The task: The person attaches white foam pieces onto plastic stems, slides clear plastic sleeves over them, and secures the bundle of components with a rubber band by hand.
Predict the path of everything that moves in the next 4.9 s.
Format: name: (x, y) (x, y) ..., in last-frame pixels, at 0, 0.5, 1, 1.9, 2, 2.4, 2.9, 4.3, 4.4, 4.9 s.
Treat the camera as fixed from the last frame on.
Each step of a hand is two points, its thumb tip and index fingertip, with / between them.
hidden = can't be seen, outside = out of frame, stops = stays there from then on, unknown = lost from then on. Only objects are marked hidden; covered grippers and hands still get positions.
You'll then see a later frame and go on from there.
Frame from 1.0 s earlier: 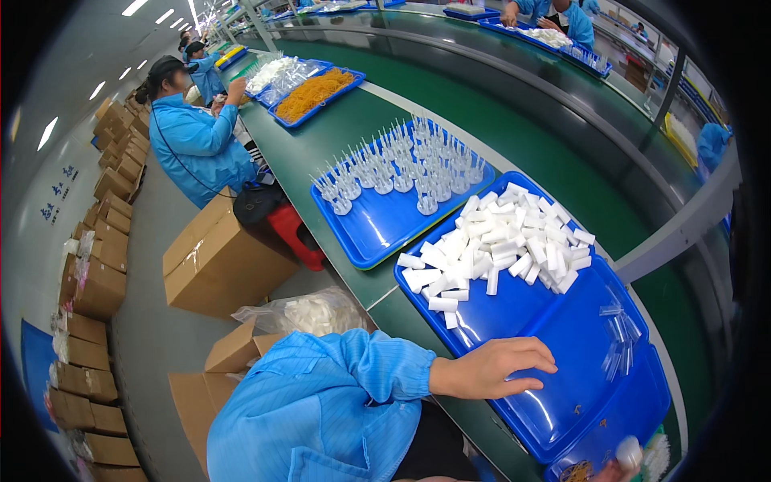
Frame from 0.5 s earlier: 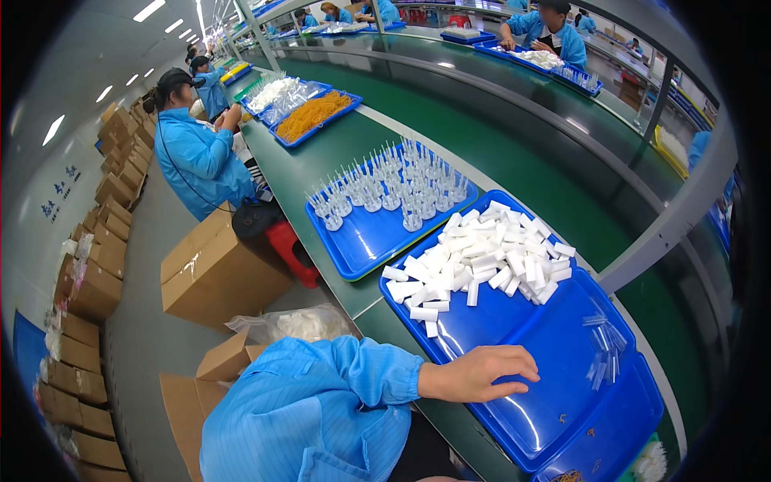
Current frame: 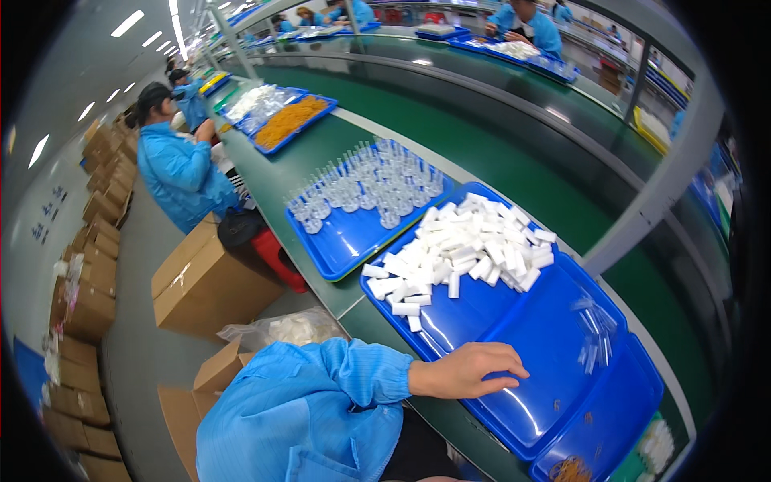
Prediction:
banded bundle of white foam pieces: (626, 480) outside outside (646, 460) stops
clear plastic multi-stem piece: hidden hidden hidden hidden hidden (362, 230) (355, 248) (481, 362) (486, 360) (495, 349)
white foam piece: hidden hidden hidden hidden hidden hidden hidden (530, 357) (526, 361) (506, 367)
left hand: (512, 387)/(524, 375) (485, 362)/(494, 357) (488, 364)/(499, 354) (357, 202)/(359, 191) (350, 200)/(354, 189) (363, 234)/(363, 224) (359, 271)/(353, 257) (458, 376)/(476, 374) (463, 377)/(481, 374) (478, 372)/(495, 366)

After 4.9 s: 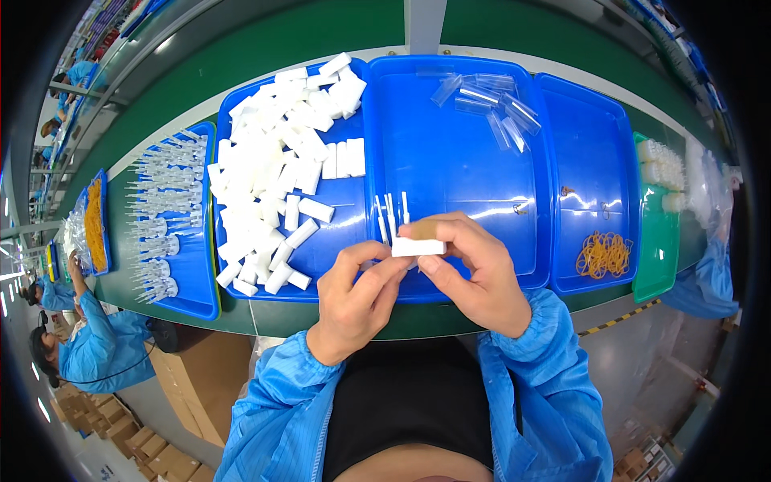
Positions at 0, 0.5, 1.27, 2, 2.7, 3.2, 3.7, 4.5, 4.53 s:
clear plastic multi-stem piece: (393, 231) (424, 270) (398, 252) (296, 261) (348, 270) (340, 269) (271, 273) (345, 268) (345, 269)
white foam piece: (418, 247) (469, 217) (424, 244) (309, 253) (367, 268) (354, 289) (278, 257) (365, 263) (365, 264)
white foam piece: (317, 210) (317, 210) (317, 210) (313, 209) (351, 212) (364, 269) (274, 255) (348, 257) (348, 257)
white foam piece: (292, 212) (292, 212) (292, 212) (292, 212) (292, 212) (292, 212) (291, 211) (352, 235) (352, 237)
left hand: (401, 266)/(408, 253) (407, 300)/(428, 293) (396, 284)/(407, 275) (312, 282)/(301, 275) (348, 302)/(357, 291) (348, 286)/(329, 281) (285, 281)/(264, 278) (350, 303)/(361, 287) (350, 302)/(362, 286)
right hand: (429, 252)/(411, 230) (483, 211)/(462, 201) (438, 236)/(425, 206) (333, 208)/(310, 188) (357, 208)/(344, 181) (357, 284)/(342, 266) (314, 238)/(303, 230) (366, 219)/(338, 207) (367, 224)/(339, 214)

